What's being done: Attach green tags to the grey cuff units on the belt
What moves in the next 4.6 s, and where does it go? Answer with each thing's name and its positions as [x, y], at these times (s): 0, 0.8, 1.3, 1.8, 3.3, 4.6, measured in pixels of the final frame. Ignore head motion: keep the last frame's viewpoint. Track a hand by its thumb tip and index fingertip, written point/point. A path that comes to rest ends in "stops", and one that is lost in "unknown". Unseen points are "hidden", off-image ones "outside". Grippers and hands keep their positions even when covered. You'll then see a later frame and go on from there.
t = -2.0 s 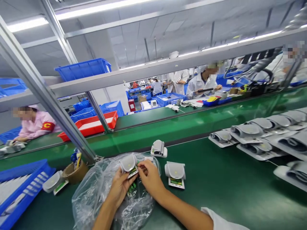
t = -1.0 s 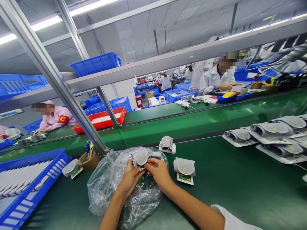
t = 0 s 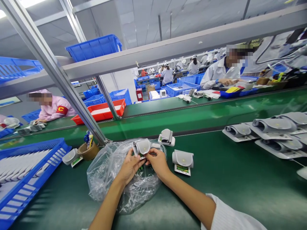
grey cuff unit with white base: [142, 148] [161, 129] [198, 141] stops
grey cuff unit with white base: [238, 132] [238, 132] [237, 129] [224, 119] [131, 155] [132, 154]
right hand: [142, 152]/[146, 154] [161, 134]/[172, 120] [237, 128]/[246, 122] [214, 126]/[234, 113] [137, 160]/[138, 163] [142, 157]/[144, 154]

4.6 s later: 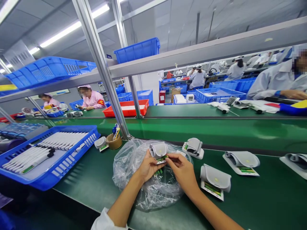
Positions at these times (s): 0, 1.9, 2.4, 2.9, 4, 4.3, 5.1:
grey cuff unit with white base: outside outside [292, 173] [185, 153] [153, 151] [154, 152] hidden
right hand: [166, 158]/[167, 156] [295, 187]/outside unknown

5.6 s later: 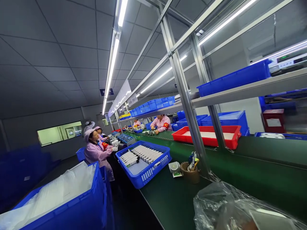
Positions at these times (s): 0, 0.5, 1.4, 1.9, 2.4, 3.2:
grey cuff unit with white base: hidden [277, 229] [256, 193] [290, 213] [304, 226] [301, 223]

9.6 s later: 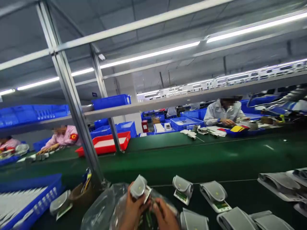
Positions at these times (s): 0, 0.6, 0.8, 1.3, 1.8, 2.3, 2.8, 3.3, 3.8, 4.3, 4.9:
grey cuff unit with white base: [140, 189] [150, 199] [151, 200] [152, 202] [151, 205] [148, 200] [152, 199] [157, 201] [152, 197] [153, 194] [154, 201]
left hand: [148, 197]/[137, 187] [150, 211]/[143, 191] [151, 219]/[144, 192] [155, 222]/[147, 193] [151, 223]/[146, 194] [153, 207]/[146, 194] [150, 211]/[145, 193] [154, 217]/[149, 195] [154, 203]/[145, 190] [156, 203]/[145, 187] [154, 215]/[145, 191]
right hand: [156, 206]/[150, 205] [158, 210]/[162, 204] [158, 211]/[161, 207] [157, 211]/[159, 212] [155, 216]/[156, 224] [163, 222]/[154, 210] [159, 210]/[161, 199] [161, 209]/[165, 199] [157, 202]/[159, 198] [159, 198]/[159, 199] [164, 202]/[165, 201]

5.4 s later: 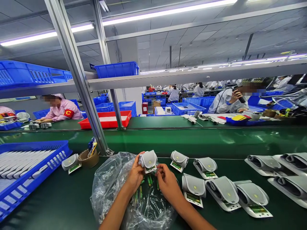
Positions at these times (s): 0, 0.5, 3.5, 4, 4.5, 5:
grey cuff unit with white base: [290, 189] [290, 189] hidden [144, 158] [136, 162] [145, 165]
right hand: [157, 171]/[155, 169] [151, 184]/[151, 177] unknown

